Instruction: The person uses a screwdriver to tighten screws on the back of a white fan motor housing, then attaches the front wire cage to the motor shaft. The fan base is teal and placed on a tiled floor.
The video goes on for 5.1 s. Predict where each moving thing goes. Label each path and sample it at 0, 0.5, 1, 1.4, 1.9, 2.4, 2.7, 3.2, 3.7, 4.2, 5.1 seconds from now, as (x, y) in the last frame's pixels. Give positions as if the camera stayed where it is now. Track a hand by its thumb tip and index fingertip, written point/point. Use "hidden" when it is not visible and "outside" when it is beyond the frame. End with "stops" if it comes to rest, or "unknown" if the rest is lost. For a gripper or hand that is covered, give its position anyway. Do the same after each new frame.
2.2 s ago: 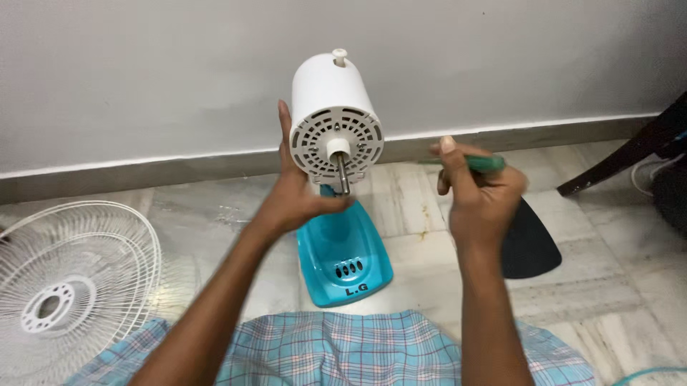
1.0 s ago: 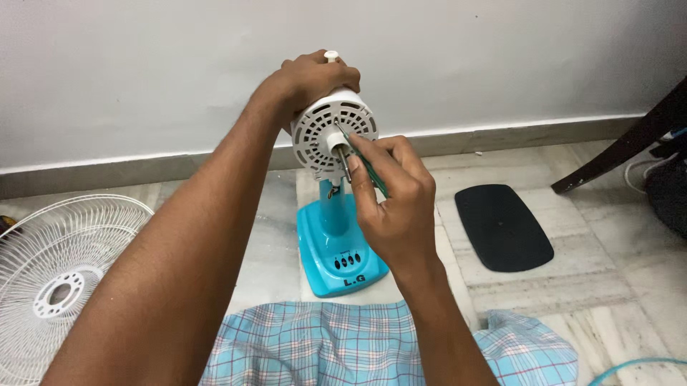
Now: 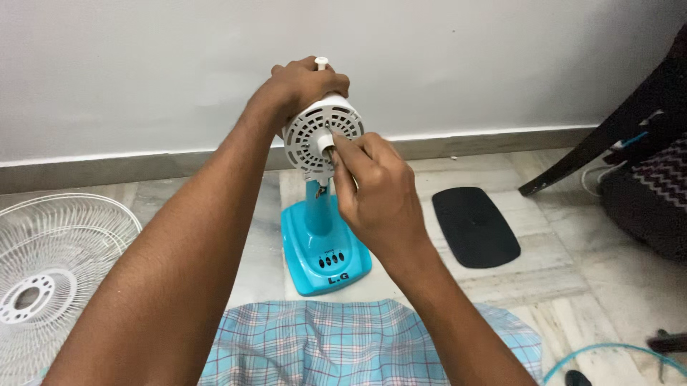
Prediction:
green-handled screwdriver: (350, 157) (343, 156) (335, 148) (351, 156) (338, 140) (344, 146) (346, 159) (348, 180) (351, 200) (340, 187) (327, 185)
left hand: (347, 96)/(342, 95) (345, 95)/(340, 91) (344, 106)/(344, 97) (342, 96)/(337, 91) (340, 92)/(337, 83) (338, 97)/(335, 92) (338, 94)/(334, 87) (336, 92)/(331, 85) (342, 96)/(341, 90) (346, 104)/(346, 93) (348, 92)/(343, 88)
right hand: (336, 162)/(331, 137) (338, 162)/(360, 158) (332, 157)/(350, 176) (337, 148)/(353, 176) (335, 148)/(356, 164) (338, 148)/(360, 147) (343, 166)/(346, 158) (338, 134)/(337, 157) (343, 195)/(346, 202) (335, 185)/(338, 188) (316, 172)/(310, 177)

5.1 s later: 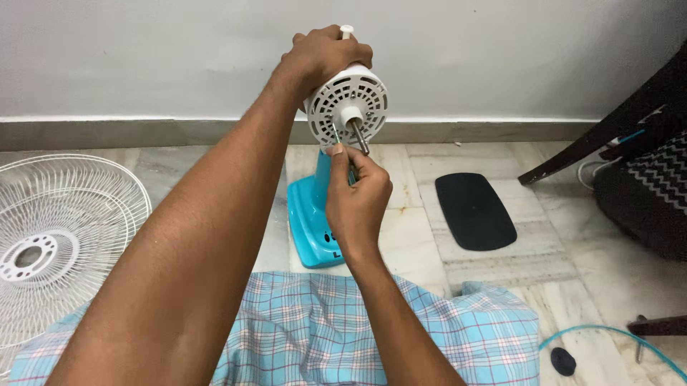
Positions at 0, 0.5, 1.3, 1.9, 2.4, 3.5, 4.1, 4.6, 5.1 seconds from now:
green-handled screwdriver: (347, 161) (349, 160) (341, 144) hidden hidden (426, 214) (436, 224) (413, 201) (391, 202)
table fan body with white motor and teal base: (327, 161) (328, 160) (339, 147) (325, 157) (327, 158) (323, 153) stops
left hand: (370, 68)/(362, 64) (371, 74)/(368, 67) (379, 73)/(375, 68) (305, 226)/(284, 192) (318, 251)/(294, 202) (361, 222)/(359, 205) (400, 206)/(398, 209) (351, 218)/(349, 212) (387, 232)/(370, 209)
right hand: (338, 146)/(329, 151) (337, 147)/(327, 150) (343, 146)/(327, 153) (356, 226)/(372, 226) (344, 243)/(361, 239) (403, 217)/(402, 215) (414, 227)/(413, 222) (399, 204)/(404, 200) (381, 209)/(391, 212)

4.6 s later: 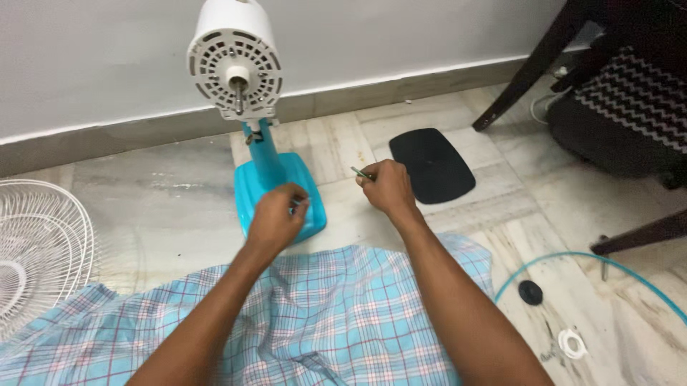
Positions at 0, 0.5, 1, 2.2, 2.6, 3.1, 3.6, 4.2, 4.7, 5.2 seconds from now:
green-handled screwdriver: (364, 175) (348, 182) (349, 191) (352, 199) stops
white wire fan cage with perforated hub: (9, 281) (9, 281) (9, 281) (9, 281) (9, 281) (9, 281) outside outside (16, 279) (72, 220)
left hand: (307, 203)/(305, 197) (354, 210)/(334, 189) (349, 213)/(337, 190) (293, 228)/(285, 203) (225, 223)/(218, 208) (169, 230)/(165, 234) (89, 264)/(76, 259) (98, 248)/(92, 242) (82, 241)/(78, 241) (92, 179)/(89, 190)
right hand: (358, 180)/(364, 174) (345, 187)/(356, 188) (341, 190)/(354, 189) (347, 194)/(356, 194) (305, 199)/(310, 201) (251, 208)/(254, 209) (184, 216)/(190, 214) (221, 222)/(227, 217) (181, 253)/(185, 235) (110, 235)/(110, 228)

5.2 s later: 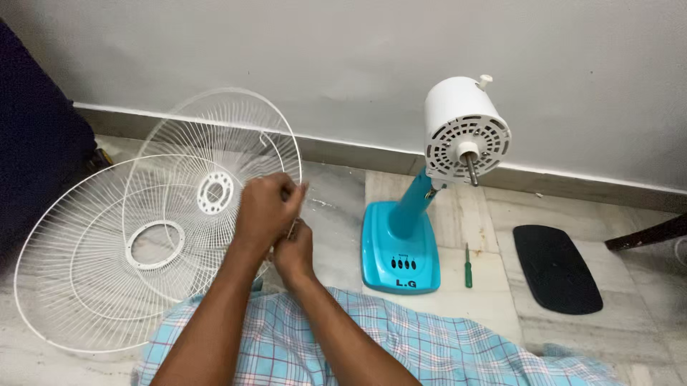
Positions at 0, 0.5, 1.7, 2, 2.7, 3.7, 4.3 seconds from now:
white wire fan cage with perforated hub: (215, 193) (241, 132) (442, 172) (436, 162) (438, 164) (441, 161) (435, 161)
left hand: (300, 184)/(291, 190) (160, 152)/(83, 173) (327, 145)/(325, 156) (328, 137)/(327, 154) (334, 141)/(329, 148) (335, 133)/(324, 114) (334, 134)/(325, 121)
right hand: (275, 226)/(271, 219) (373, 183)/(372, 154) (550, 242)/(549, 217) (536, 224)/(536, 201) (529, 217)/(528, 199) (523, 221)/(524, 209) (520, 220)/(520, 209)

